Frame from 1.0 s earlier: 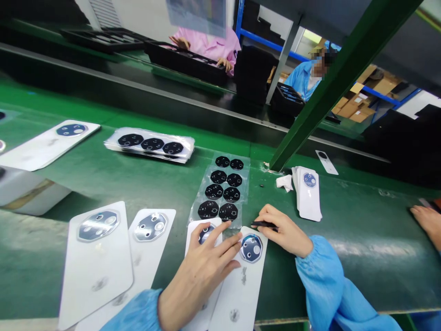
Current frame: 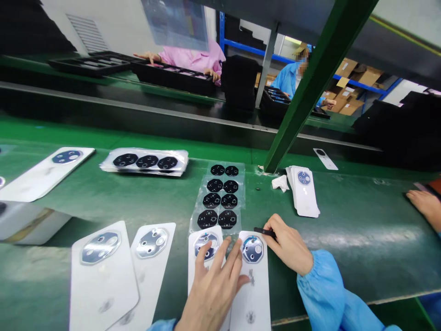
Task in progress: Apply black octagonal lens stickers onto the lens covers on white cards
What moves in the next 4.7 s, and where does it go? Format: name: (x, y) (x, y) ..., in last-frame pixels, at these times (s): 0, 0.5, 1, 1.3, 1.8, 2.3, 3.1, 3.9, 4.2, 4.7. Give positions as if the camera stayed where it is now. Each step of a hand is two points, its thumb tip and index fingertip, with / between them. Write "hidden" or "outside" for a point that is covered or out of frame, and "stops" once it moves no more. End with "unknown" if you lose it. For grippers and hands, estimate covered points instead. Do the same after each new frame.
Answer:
white card with octagonal lens cover: (252, 283) (251, 287) (256, 283) (209, 288) (187, 296) (184, 297) (178, 302) (181, 302) (207, 295) (224, 294)
black tweezers: (263, 232) (262, 228) (269, 224) (242, 210) (234, 211) (232, 210) (231, 209) (231, 208) (236, 234) (239, 234)
blue protective film: (252, 249) (252, 249) (255, 252) (207, 258) (190, 257) (188, 257) (185, 259) (187, 260) (213, 259) (230, 261)
left hand: (250, 268)/(245, 254) (251, 271)/(246, 254) (250, 275)/(235, 229) (203, 276)/(200, 239) (183, 273)/(180, 239) (181, 274)/(181, 239) (179, 278)/(184, 237) (183, 279)/(190, 238) (210, 277)/(211, 236) (225, 279)/(226, 235)
right hand: (266, 233)/(265, 236) (264, 231)/(264, 236) (256, 237)/(259, 235) (238, 214)/(238, 219) (232, 230)/(229, 214) (231, 232)/(229, 214) (231, 233)/(229, 213) (227, 228)/(226, 213) (220, 243)/(219, 242) (233, 246)/(236, 247)

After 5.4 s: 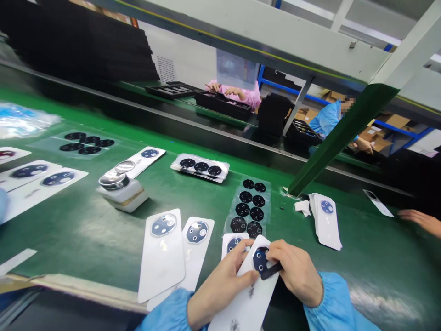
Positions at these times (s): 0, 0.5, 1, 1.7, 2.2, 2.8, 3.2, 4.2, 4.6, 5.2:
white card with octagonal lens cover: (249, 291) (250, 291) (252, 283) (276, 294) (274, 289) (275, 286) (275, 286) hidden hidden (271, 290)
black tweezers: (271, 270) (278, 272) (323, 258) (320, 248) (302, 259) (297, 258) (298, 260) (182, 174) (136, 164) (247, 172)
blue protective film: (263, 260) (266, 263) (298, 264) (302, 264) hidden hidden hidden hidden hidden hidden
left hand: (262, 275)/(259, 243) (263, 273)/(262, 245) (263, 259)/(259, 236) (266, 274)/(276, 245) (262, 274)/(277, 237) (266, 274)/(278, 234) (267, 272)/(279, 235) unknown
right hand: (277, 259)/(264, 260) (283, 260)/(267, 265) (307, 255)/(304, 260) (318, 243)/(306, 250) (288, 258)/(286, 256) (282, 258)/(280, 259) (282, 259)/(281, 261) (160, 178)/(172, 180) (115, 171)/(119, 173) (228, 175)/(232, 175)

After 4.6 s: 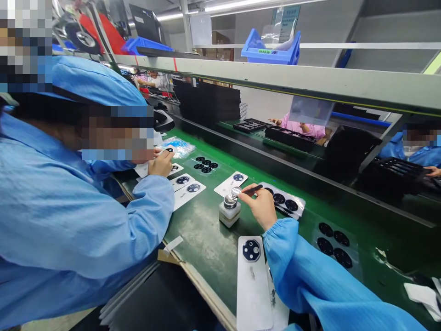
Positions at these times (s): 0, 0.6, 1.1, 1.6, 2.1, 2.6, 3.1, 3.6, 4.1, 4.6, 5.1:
black tweezers: (251, 190) (386, 234) outside outside outside outside outside outside outside outside outside
right hand: (239, 194)/(241, 196) (359, 231)/(357, 229) outside outside outside outside outside outside outside outside outside

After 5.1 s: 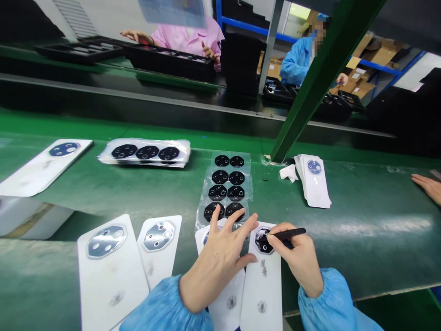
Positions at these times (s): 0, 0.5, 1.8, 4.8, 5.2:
black tweezers: (286, 234) (285, 235) (294, 218) hidden (277, 210)
small white wiping cloth: (288, 173) (288, 173) (288, 173) hidden (264, 237)
left hand: (250, 254)/(259, 221) (251, 254)/(260, 221) (251, 250)/(261, 225) (253, 247)/(250, 225) (256, 256)/(256, 219)
right hand: (269, 236)/(269, 238) (270, 237)/(270, 241) (303, 211)/(286, 202) outside (262, 230)/(265, 237)

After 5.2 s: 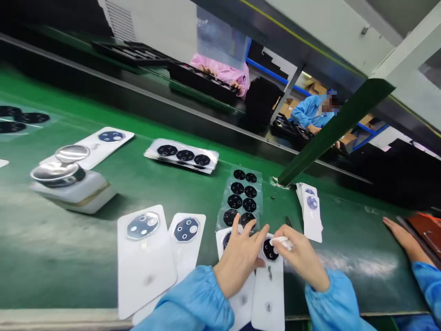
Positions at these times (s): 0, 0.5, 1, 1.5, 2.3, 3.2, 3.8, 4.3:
small white wiping cloth: (280, 242) (274, 242) (271, 248) (274, 241) (273, 243) (273, 240) stops
left hand: (263, 263)/(269, 229) (263, 262)/(270, 221) stops
right hand: (276, 237)/(278, 244) (270, 238)/(269, 243) (269, 246)/(266, 250) (270, 238)/(269, 242) stops

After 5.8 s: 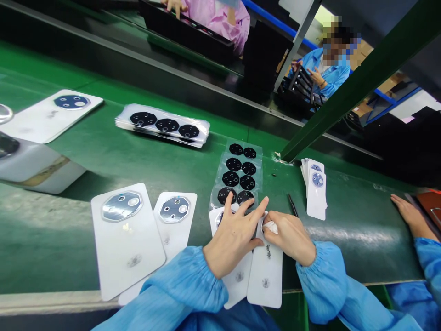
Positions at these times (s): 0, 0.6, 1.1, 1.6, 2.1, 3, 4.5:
small white wiping cloth: (271, 227) (272, 228) (276, 223) (290, 228) (279, 228) (277, 230) (263, 213)
left hand: (261, 239)/(271, 201) (261, 240)/(271, 201) (261, 239)/(271, 201) (267, 240)/(267, 226) (269, 238)/(265, 231) (268, 237)/(263, 233) (265, 237)/(262, 230)
right hand: (271, 229)/(267, 230) (270, 230)/(267, 232) (273, 222)/(272, 226) (285, 228)/(275, 225) (276, 230)/(265, 228) (275, 233)/(264, 229) (268, 223)/(266, 232)

